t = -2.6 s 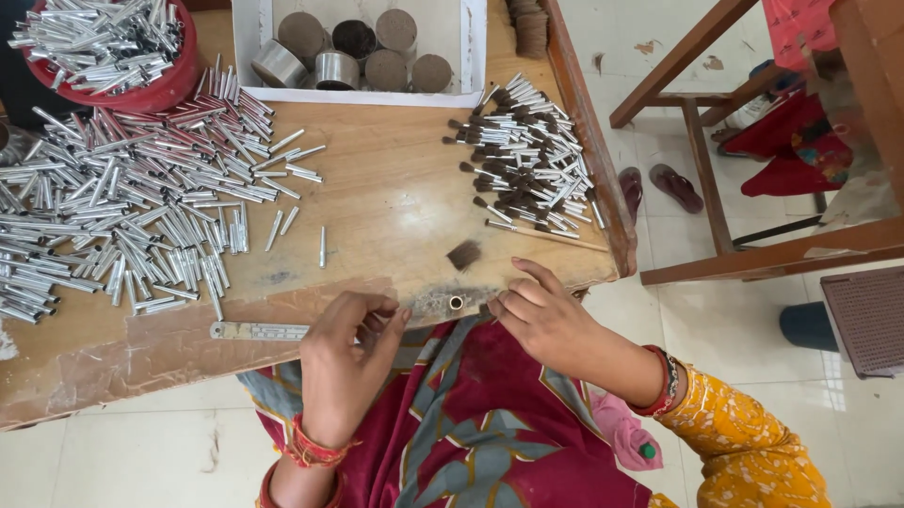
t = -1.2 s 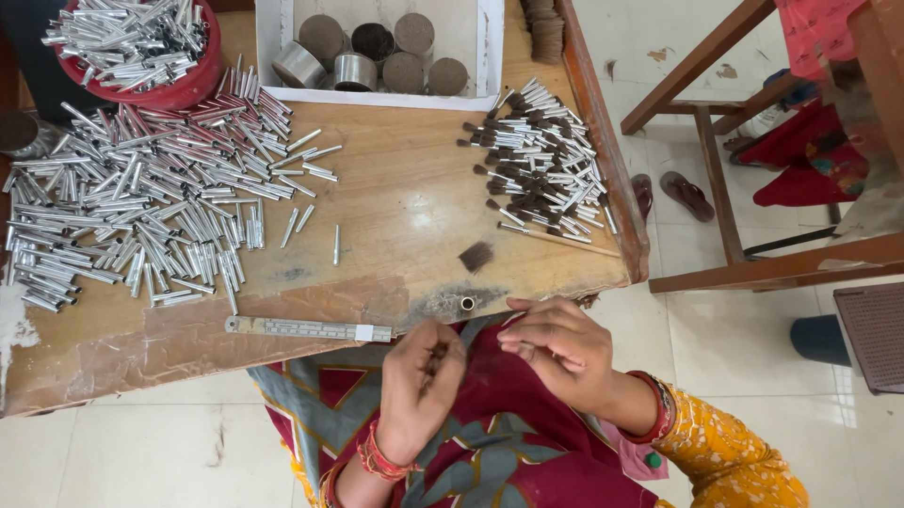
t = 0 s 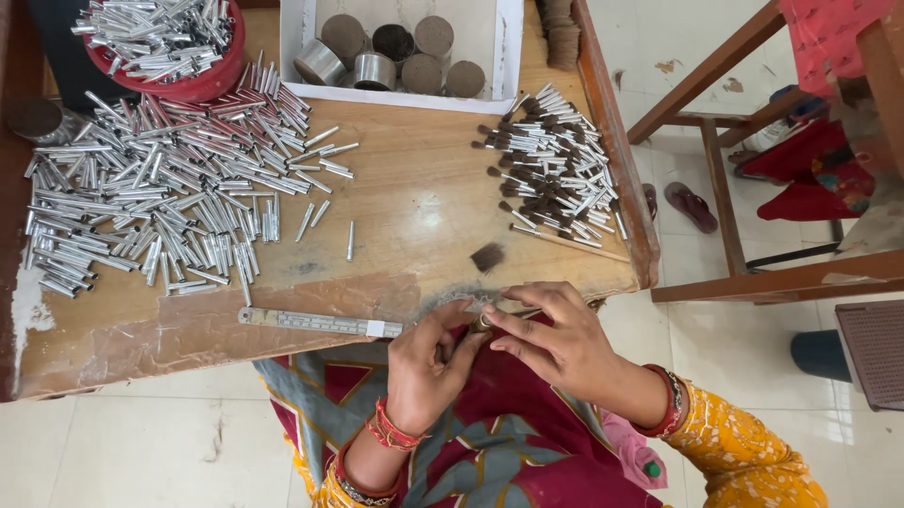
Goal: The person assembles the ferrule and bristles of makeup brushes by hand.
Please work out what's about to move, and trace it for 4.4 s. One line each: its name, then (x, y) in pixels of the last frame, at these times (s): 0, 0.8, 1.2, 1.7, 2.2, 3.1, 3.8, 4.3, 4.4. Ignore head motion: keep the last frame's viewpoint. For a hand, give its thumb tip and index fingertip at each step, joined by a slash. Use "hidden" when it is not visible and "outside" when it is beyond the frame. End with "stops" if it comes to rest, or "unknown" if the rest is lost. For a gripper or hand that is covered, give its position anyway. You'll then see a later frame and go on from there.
small brass cup mould: (483, 322) (487, 311) stops
brown bristle tuft: (483, 319) (488, 308) (488, 305) (481, 305) (484, 306) (482, 300) (500, 299) (496, 343) (495, 346)
left hand: (477, 333)/(465, 300) (388, 268)/(372, 249) (352, 250)/(348, 249) (445, 310)/(431, 291) (488, 320)/(466, 302) (474, 316)/(468, 299) (483, 326)/(468, 306) (476, 351)/(492, 349) (479, 355)/(490, 353)
right hand: (498, 350)/(488, 311) (493, 320)/(487, 299) (487, 319)/(481, 297) (487, 319)/(477, 298) (496, 325)/(480, 296) (491, 321)/(481, 284) (501, 305)/(493, 297) (506, 349)/(497, 339) (504, 352)/(495, 341)

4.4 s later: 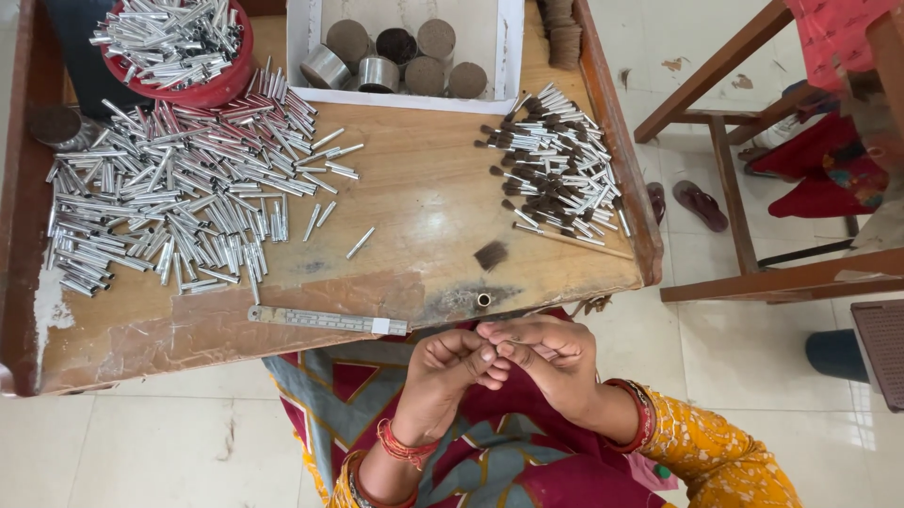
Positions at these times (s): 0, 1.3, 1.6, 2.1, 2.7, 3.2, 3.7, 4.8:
silver metal ferrule: (326, 214) (326, 214) (369, 247) (460, 315) (501, 356) (494, 352) stops
brown bristle tuft: (501, 341) (511, 351) (521, 338) (510, 329) (512, 358) (508, 355) (508, 352) (516, 356)
left hand: (485, 350)/(496, 349) (448, 318)/(447, 322) (359, 204)/(346, 199) (464, 311)/(468, 297) (491, 347)/(488, 345) (484, 343)/(483, 343) (485, 344)/(480, 340) (489, 350)/(486, 346)
right hand: (510, 347)/(501, 336) (521, 354)/(508, 342) (533, 342)/(520, 330) (525, 328)/(520, 317) (533, 358)/(522, 346) (519, 358)/(513, 344) (523, 360)/(507, 337) (523, 367)/(514, 345)

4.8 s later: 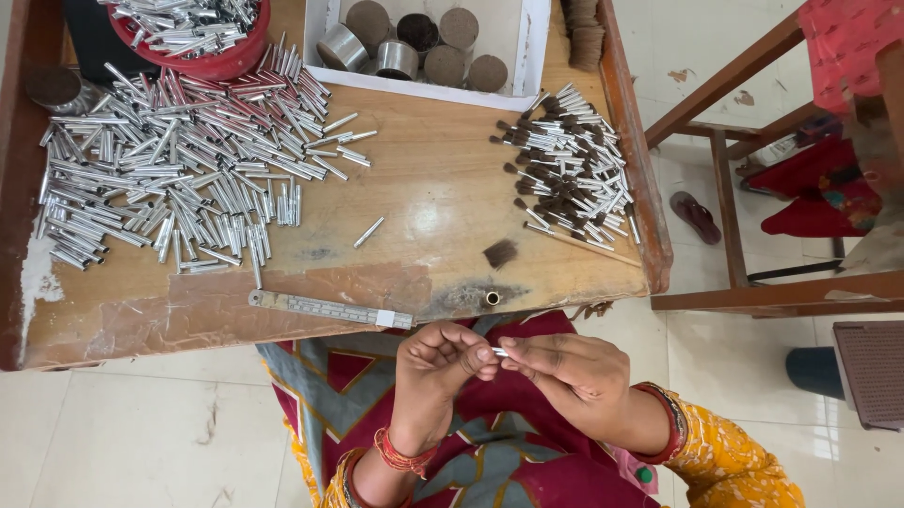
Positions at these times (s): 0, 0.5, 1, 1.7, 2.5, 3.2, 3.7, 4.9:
silver metal ferrule: (492, 350) (493, 348) (491, 344) (449, 312) (463, 316) (476, 313) (491, 333) (445, 337)
brown bristle tuft: (511, 356) (512, 349) (510, 351) (477, 330) (442, 308) (476, 302) hidden (430, 331)
thin wooden stick: (586, 246) (586, 246) (586, 246) (575, 222) (498, 331) (562, 239) (583, 250) (583, 250)
left hand: (484, 348)/(480, 344) (481, 350)/(474, 345) (487, 351)/(485, 335) (446, 319)/(449, 307) (462, 321)/(460, 310) (474, 328)/(472, 314) (492, 348)/(490, 335) (390, 342)/(384, 316)
right hand: (519, 368)/(512, 345) (506, 382)/(509, 337) (512, 354)/(515, 332) (567, 250)/(571, 239) (541, 355)/(514, 333) (556, 269)/(554, 252) (501, 329)/(500, 323) (463, 349)/(449, 330)

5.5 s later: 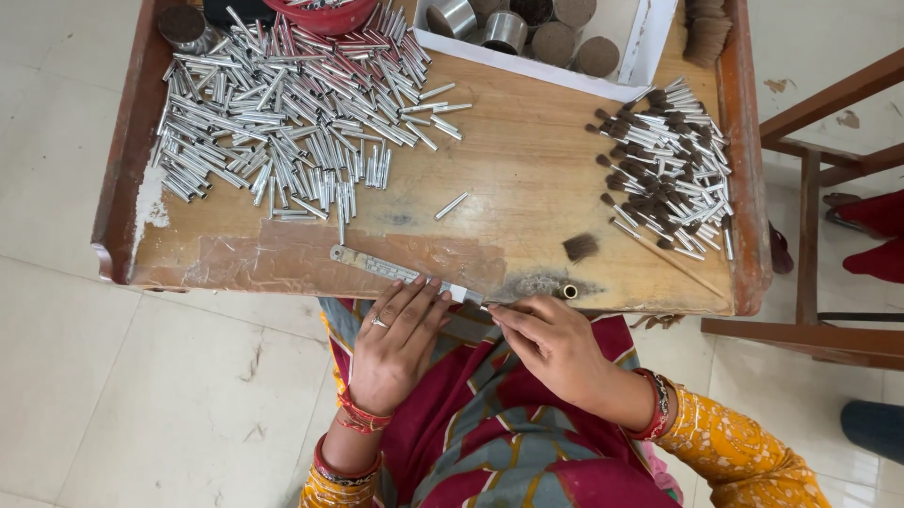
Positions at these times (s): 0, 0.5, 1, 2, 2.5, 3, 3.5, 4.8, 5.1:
brown bristle tuft: hidden hidden (578, 257) (572, 284) (571, 288) (572, 319) (559, 319) (565, 289) (564, 287)
left hand: (440, 317)/(447, 289) (503, 271)/(502, 251) (574, 242)/(582, 234) (571, 250)/(573, 237) (530, 250)/(520, 236) (559, 332)/(555, 310) (539, 319)/(538, 315) (553, 292)/(559, 276) (552, 294)/(560, 275)
right hand: (503, 328)/(492, 309) (653, 219)/(653, 201) (618, 294)/(593, 275) (593, 298)/(587, 291) (587, 306)/(579, 287) (592, 336)/(589, 313) (605, 348)/(608, 330) (582, 293)/(575, 284) (575, 296)/(571, 281)

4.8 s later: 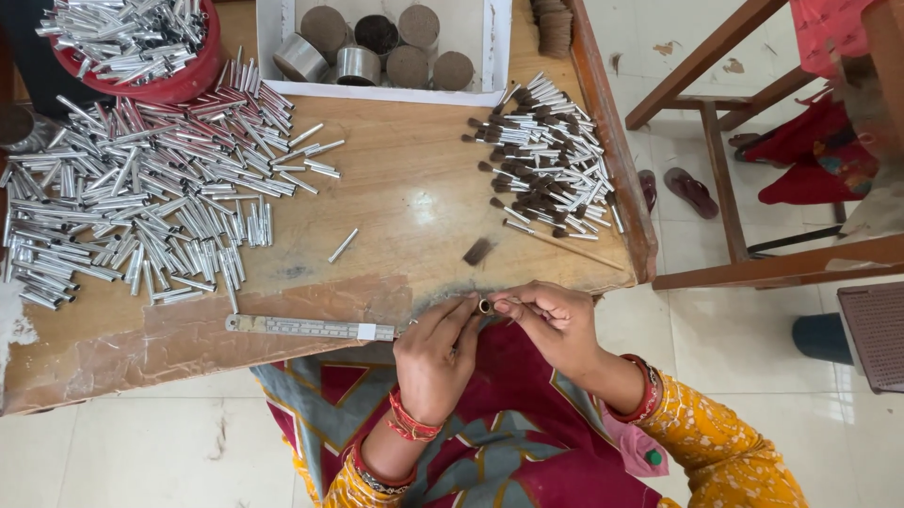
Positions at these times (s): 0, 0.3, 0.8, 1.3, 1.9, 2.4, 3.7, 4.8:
small brass cup mould: (484, 306) (484, 305) (479, 319) (487, 327) (477, 308) stops
silver metal ferrule: (343, 244) (343, 244) (343, 244) (343, 244) (349, 247) (343, 242) (336, 200) (336, 200)
brown bristle tuft: (490, 305) (486, 304) (480, 315) (489, 322) (479, 303) (479, 299) (479, 300) (494, 337)
left hand: (472, 314)/(472, 298) (473, 315)/(474, 297) (472, 326)/(460, 297) (474, 340)/(455, 305) (340, 254)/(334, 249) (347, 261)/(334, 237) (473, 315)/(461, 301) (473, 348)/(492, 345)
right hand: (507, 305)/(499, 297) (499, 311)/(491, 297) (496, 338)/(483, 304) (494, 340)/(487, 313) (489, 313)/(480, 293) (483, 314)/(479, 294) (490, 317)/(474, 286) (507, 339)/(497, 331)

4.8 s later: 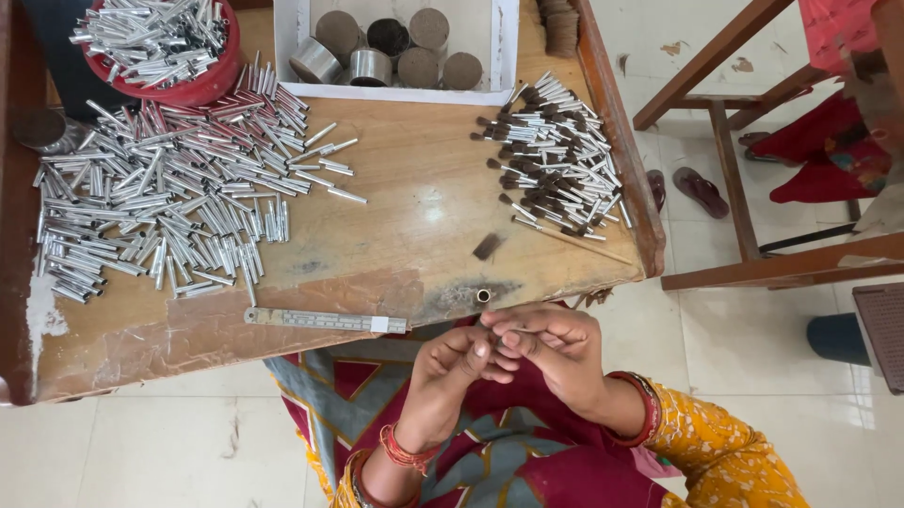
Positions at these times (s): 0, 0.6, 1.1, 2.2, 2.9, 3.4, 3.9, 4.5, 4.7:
brown bristle tuft: (501, 334) (502, 351) (503, 366) (518, 345) (503, 348) (506, 361) (497, 350) (514, 356) (517, 357)
silver metal ferrule: hidden hidden hidden hidden (468, 339) (495, 358) (485, 346) stops
left hand: (481, 344)/(499, 342) (485, 358)/(492, 356) (485, 368)/(485, 365) (293, 220)/(274, 222) (461, 339)/(463, 319) (480, 347)/(477, 342) (471, 342)/(468, 337) (477, 351)/(474, 344) (480, 353)/(473, 342)
right hand: (515, 336)/(505, 328) (522, 354)/(511, 341) (505, 375)/(491, 349) (529, 348)/(515, 335) (522, 351)/(513, 338) (523, 362)/(512, 349) (506, 356)/(497, 339) (514, 364)/(494, 337) (511, 378)/(510, 314)

